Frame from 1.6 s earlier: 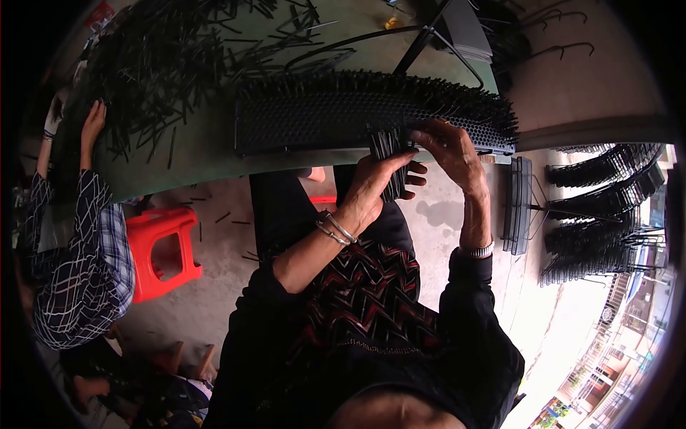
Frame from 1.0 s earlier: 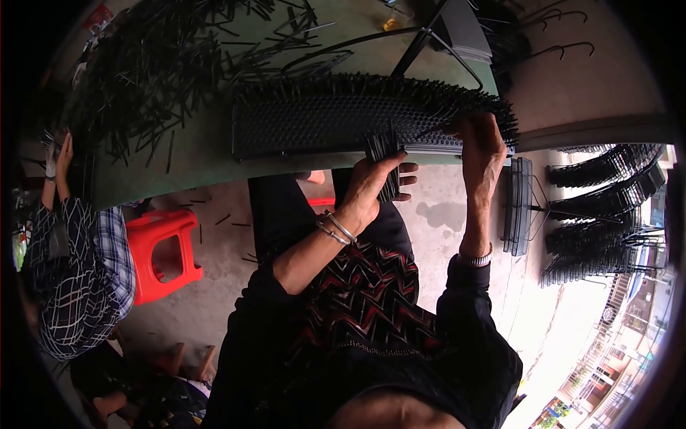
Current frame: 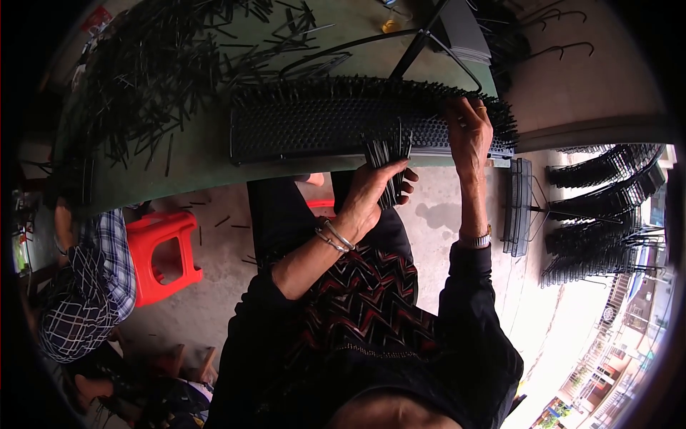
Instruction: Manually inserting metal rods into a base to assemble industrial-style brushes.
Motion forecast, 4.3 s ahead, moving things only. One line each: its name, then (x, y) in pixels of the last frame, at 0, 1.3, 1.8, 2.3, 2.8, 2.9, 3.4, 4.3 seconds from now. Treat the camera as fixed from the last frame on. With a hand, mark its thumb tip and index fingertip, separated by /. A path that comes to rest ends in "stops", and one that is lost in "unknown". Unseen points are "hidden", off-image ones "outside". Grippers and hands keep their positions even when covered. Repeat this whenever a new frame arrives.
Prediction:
right hand: (451, 109)/(450, 101) (452, 102)/(454, 99) (434, 97)/(437, 94) (434, 99)/(437, 86) (418, 135)/(415, 138) (415, 142)/(412, 145) (432, 144)/(428, 144) (452, 115)/(453, 111)

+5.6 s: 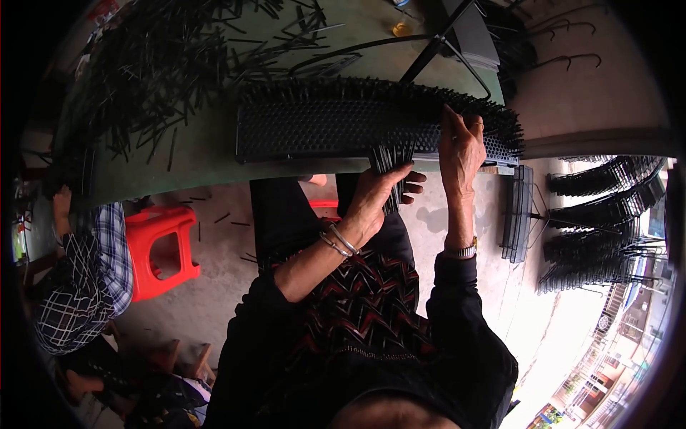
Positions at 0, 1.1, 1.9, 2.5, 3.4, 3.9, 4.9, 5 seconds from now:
right hand: (449, 117)/(451, 106) (455, 108)/(455, 104) (445, 97)/(447, 95) (430, 102)/(437, 91) (461, 130)/(460, 129) (455, 116)/(456, 110) (417, 153)/(410, 150) (416, 155)/(411, 152)

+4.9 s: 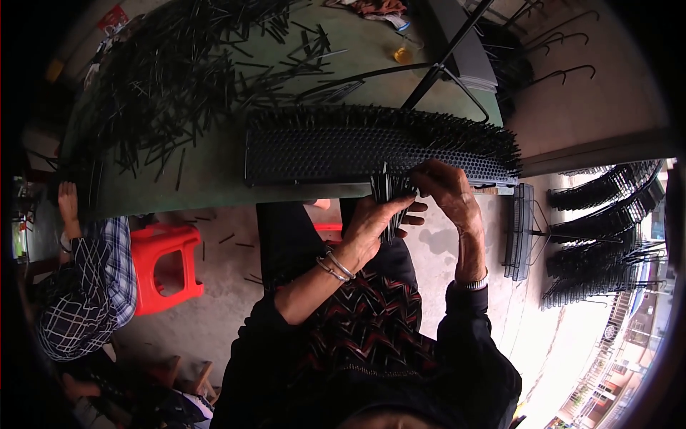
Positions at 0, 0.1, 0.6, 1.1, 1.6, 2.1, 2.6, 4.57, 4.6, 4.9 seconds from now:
left hand: (412, 194)/(417, 198) (412, 194)/(419, 198) (398, 186)/(406, 189) (401, 193)/(409, 193) (401, 191)/(408, 192) (401, 189)/(406, 196) (406, 191)/(411, 196) stops
right hand: (417, 177)/(412, 173) (417, 178)/(412, 176) (450, 153)/(448, 151) (446, 137)/(446, 130) (443, 139)/(442, 131) (426, 123)/(428, 116) (414, 172)/(411, 165) (434, 141)/(434, 128) (432, 145)/(431, 131) (416, 165)/(414, 162)

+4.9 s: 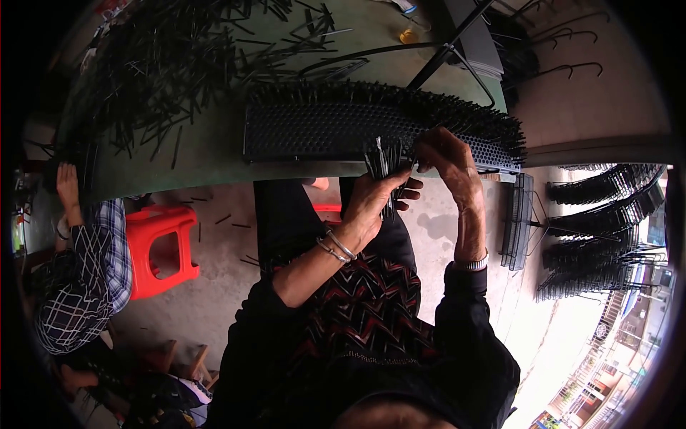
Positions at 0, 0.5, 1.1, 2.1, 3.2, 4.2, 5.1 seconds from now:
small pinch of black rods: hidden hidden hidden hidden (412, 175) (438, 126) hidden
right hand: (421, 146)/(418, 143) (421, 147)/(417, 146) (456, 111)/(454, 109) (429, 103)/(428, 95) (428, 152)/(423, 150) (452, 116)/(449, 109) (433, 118)/(433, 109)

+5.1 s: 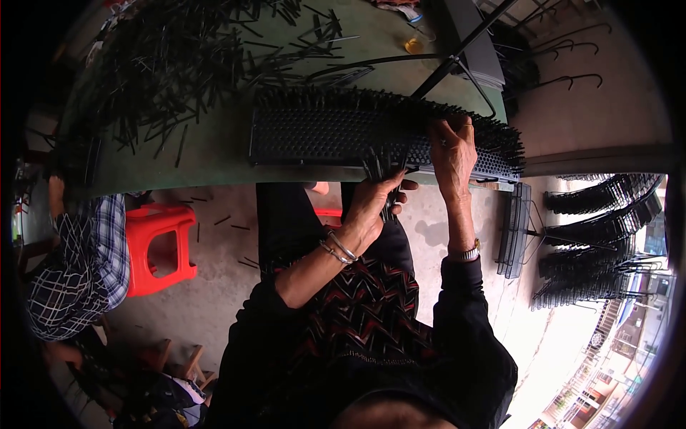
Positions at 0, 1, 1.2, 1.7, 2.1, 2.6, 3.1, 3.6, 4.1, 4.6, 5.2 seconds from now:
bundle of black metal rods: (384, 181) (388, 183) (386, 183) (382, 175) (371, 174) (386, 183) stops
right hand: (435, 127)/(436, 118) (421, 158)/(418, 156) (421, 158)/(418, 156) (418, 157)/(416, 155) (430, 150)/(427, 147) (452, 117)/(453, 113) (451, 116)/(451, 113) (446, 114)/(445, 111) (431, 114)/(431, 107) (433, 120)/(434, 112) (417, 160)/(414, 160)

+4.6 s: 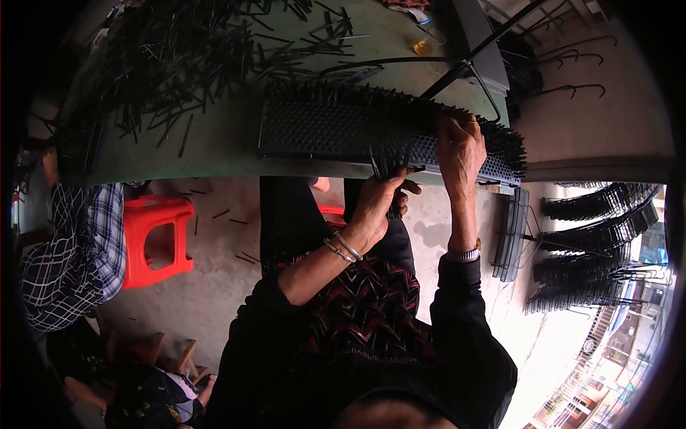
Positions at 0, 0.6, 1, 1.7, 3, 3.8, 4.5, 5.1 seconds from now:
left hand: (403, 167)/(411, 174) (412, 174)/(418, 180) (403, 165)/(410, 167) (403, 166)/(412, 168) (408, 174)/(415, 179) (409, 178)/(414, 181) (403, 172)/(408, 175) (405, 183)/(411, 184)
right hand: (440, 121)/(441, 113) (424, 159)/(420, 159) (451, 148)/(450, 148) (452, 115)/(453, 111) (433, 109)/(432, 102) (434, 118)/(435, 108) (429, 111)/(435, 100) (425, 157)/(422, 159)

